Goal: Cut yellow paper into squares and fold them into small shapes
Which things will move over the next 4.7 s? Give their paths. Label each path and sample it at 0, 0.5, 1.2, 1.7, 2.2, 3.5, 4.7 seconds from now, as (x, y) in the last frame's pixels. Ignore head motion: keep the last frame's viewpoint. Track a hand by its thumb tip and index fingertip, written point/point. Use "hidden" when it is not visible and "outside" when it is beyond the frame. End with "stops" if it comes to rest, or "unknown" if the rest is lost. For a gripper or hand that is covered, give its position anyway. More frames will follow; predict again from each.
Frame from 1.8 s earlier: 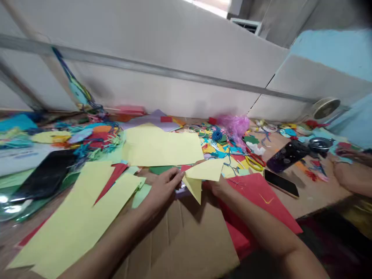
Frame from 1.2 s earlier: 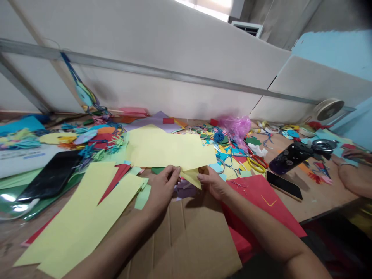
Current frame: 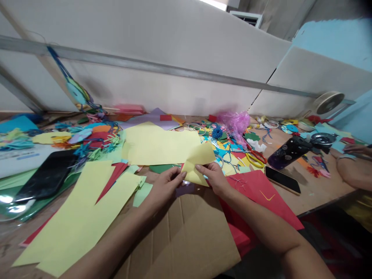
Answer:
small folded yellow paper: (198, 163) (189, 156) (198, 163) (200, 160) (196, 165) (188, 159) (200, 162)
left hand: (189, 172)/(183, 181) (183, 167)/(178, 177) (189, 173)/(183, 181) (186, 170)/(181, 182) (190, 174)/(185, 181) (181, 170)/(174, 179) (189, 174)/(184, 178)
right hand: (195, 167)/(193, 165) (191, 171)/(196, 173) (194, 168)/(192, 165) (197, 165)/(195, 161) (196, 166)/(194, 168) (214, 141)/(211, 144) (194, 168)/(192, 165)

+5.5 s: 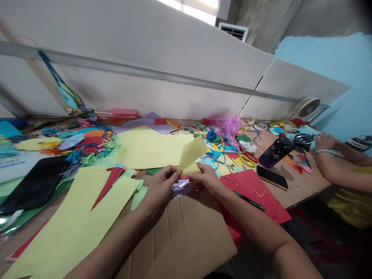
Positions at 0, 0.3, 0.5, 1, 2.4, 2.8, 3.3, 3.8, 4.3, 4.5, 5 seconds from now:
small folded yellow paper: (192, 157) (186, 152) (185, 152) (205, 175) (173, 154) (171, 153) (174, 155) (176, 157) stops
left hand: (184, 171)/(180, 176) (179, 167)/(175, 174) (178, 167)/(175, 173) (182, 169)/(186, 169) (174, 163)/(170, 160) (172, 162)/(168, 160) (174, 163)/(170, 160) (175, 165)/(172, 161) stops
right hand: (187, 175)/(189, 173) (191, 170)/(195, 174) (193, 168)/(194, 162) (200, 175)/(197, 173) (204, 169)/(201, 169) (201, 165)/(205, 166) (198, 166)/(194, 169) stops

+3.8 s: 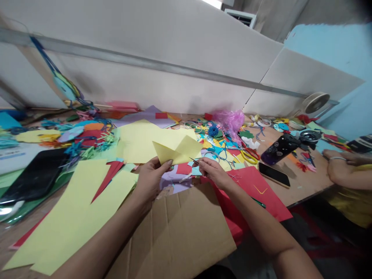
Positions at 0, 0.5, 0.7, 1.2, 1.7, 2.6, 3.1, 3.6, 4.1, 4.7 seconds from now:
small folded yellow paper: (176, 152) (177, 152) (177, 152) (177, 153) (180, 154) (184, 159) (184, 159) (185, 163) (184, 164) (180, 158)
left hand: (175, 160)/(172, 156) (175, 160)/(172, 156) (176, 160)/(172, 157) (176, 160)/(173, 156) (177, 163)/(175, 161) (182, 166)/(179, 166) (184, 166)/(180, 166) (185, 169)/(183, 168) (185, 170)/(183, 169) (178, 164)/(178, 162)
right hand: (199, 161)/(194, 167) (198, 162)/(193, 167) (198, 162)/(194, 168) (198, 161)/(194, 167) (198, 162)/(196, 170) (197, 162)/(200, 173) (197, 162)/(203, 176) (195, 165)/(192, 166) (196, 163)/(192, 164) (201, 164)/(194, 152)

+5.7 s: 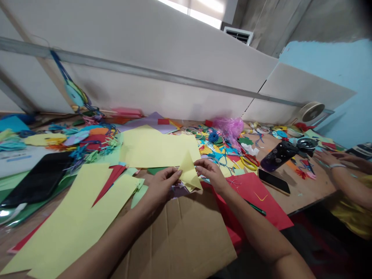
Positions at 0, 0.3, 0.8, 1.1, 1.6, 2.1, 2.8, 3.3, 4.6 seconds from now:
small folded yellow paper: (189, 171) (194, 168) (190, 170) (187, 164) (188, 164) (192, 164) (194, 165) (195, 163) (190, 167)
left hand: (186, 171)/(182, 177) (187, 171)/(183, 178) (186, 174)/(180, 181) (184, 170)/(177, 179) (188, 173)/(182, 182) (189, 177)/(189, 180) (188, 176)/(188, 182) (187, 176)/(187, 178) (187, 176)/(184, 182)
right hand: (195, 167)/(195, 166) (196, 167)/(200, 170) (198, 166)/(194, 166) (192, 178)/(188, 170) (192, 173)/(194, 173) (194, 170)/(198, 171) (193, 170)/(196, 170) (196, 168)/(198, 169) (191, 172)/(194, 172)

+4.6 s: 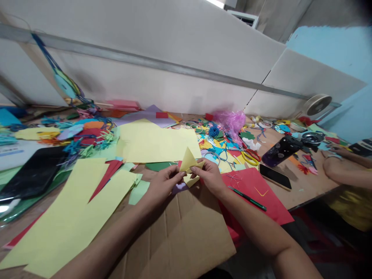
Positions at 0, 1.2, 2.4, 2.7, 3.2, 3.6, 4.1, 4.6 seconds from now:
left hand: (186, 171)/(183, 178) (188, 171)/(185, 176) (185, 169)/(179, 177) (187, 174)/(182, 180) (185, 169)/(185, 172) (182, 169)/(181, 176) (185, 169)/(180, 176) (182, 166)/(177, 173)

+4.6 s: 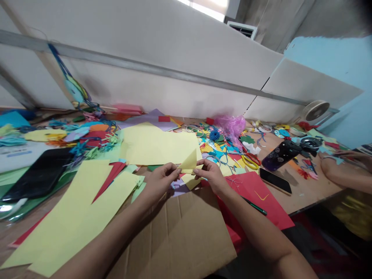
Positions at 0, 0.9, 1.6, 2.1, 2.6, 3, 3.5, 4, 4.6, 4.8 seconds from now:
small folded yellow paper: (189, 164) (191, 168) (196, 171) stops
left hand: (184, 169)/(179, 175) (183, 170)/(177, 179) (186, 170)/(184, 181) (186, 172)/(181, 183) (185, 170)/(179, 180) (187, 172)/(183, 182) (186, 171)/(185, 180) (188, 175)/(184, 182) (189, 175)/(183, 183) (188, 172)/(181, 181)
right hand: (192, 171)/(195, 167) (190, 172)/(190, 165) (194, 172)/(194, 170) (194, 172)/(192, 171) (193, 172)/(192, 163) (194, 169)/(193, 164) (196, 167)/(195, 162) (193, 171)/(191, 165) (193, 169)/(195, 170) (201, 159)/(202, 160)

